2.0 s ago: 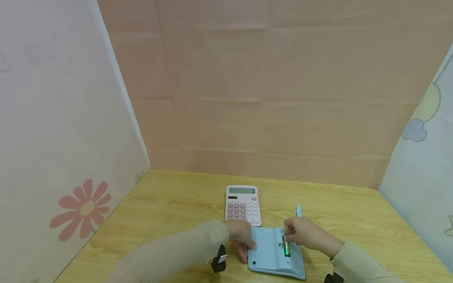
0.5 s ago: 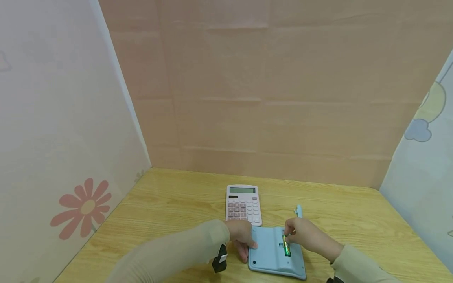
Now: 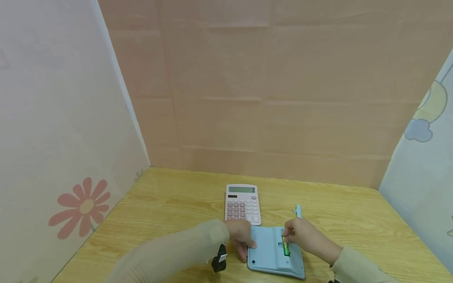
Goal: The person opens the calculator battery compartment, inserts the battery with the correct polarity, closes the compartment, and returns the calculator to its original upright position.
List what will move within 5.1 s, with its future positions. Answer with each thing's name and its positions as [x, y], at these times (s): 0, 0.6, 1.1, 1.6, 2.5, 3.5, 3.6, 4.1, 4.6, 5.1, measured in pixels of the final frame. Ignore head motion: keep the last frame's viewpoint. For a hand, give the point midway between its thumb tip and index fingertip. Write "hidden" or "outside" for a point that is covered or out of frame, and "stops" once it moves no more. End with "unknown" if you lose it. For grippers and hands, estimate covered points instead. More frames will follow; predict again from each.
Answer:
right hand: [291, 244] [291, 244] [292, 245] [292, 244] [289, 241] [297, 204] [298, 207] [300, 213] [301, 214] [302, 216]

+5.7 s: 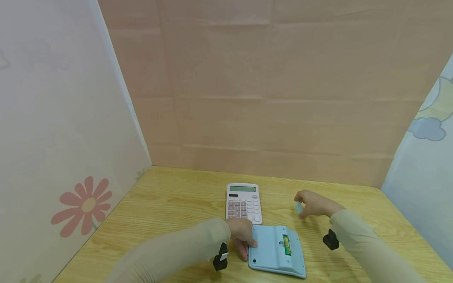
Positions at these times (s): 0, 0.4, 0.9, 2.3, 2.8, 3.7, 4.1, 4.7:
light blue battery cover: [299, 208] [294, 213] [288, 231] [288, 246] stops
right hand: [302, 212] [296, 219] [288, 237] [289, 252] stops

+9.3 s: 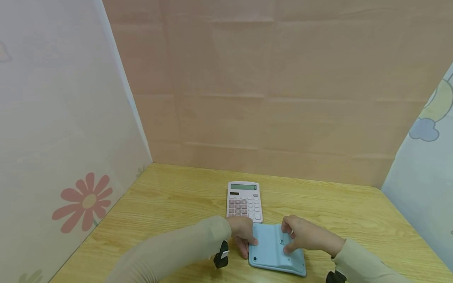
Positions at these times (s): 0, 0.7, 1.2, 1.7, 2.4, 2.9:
right hand: [289, 246] [290, 239] [289, 238] [298, 234] [295, 237] [296, 240]

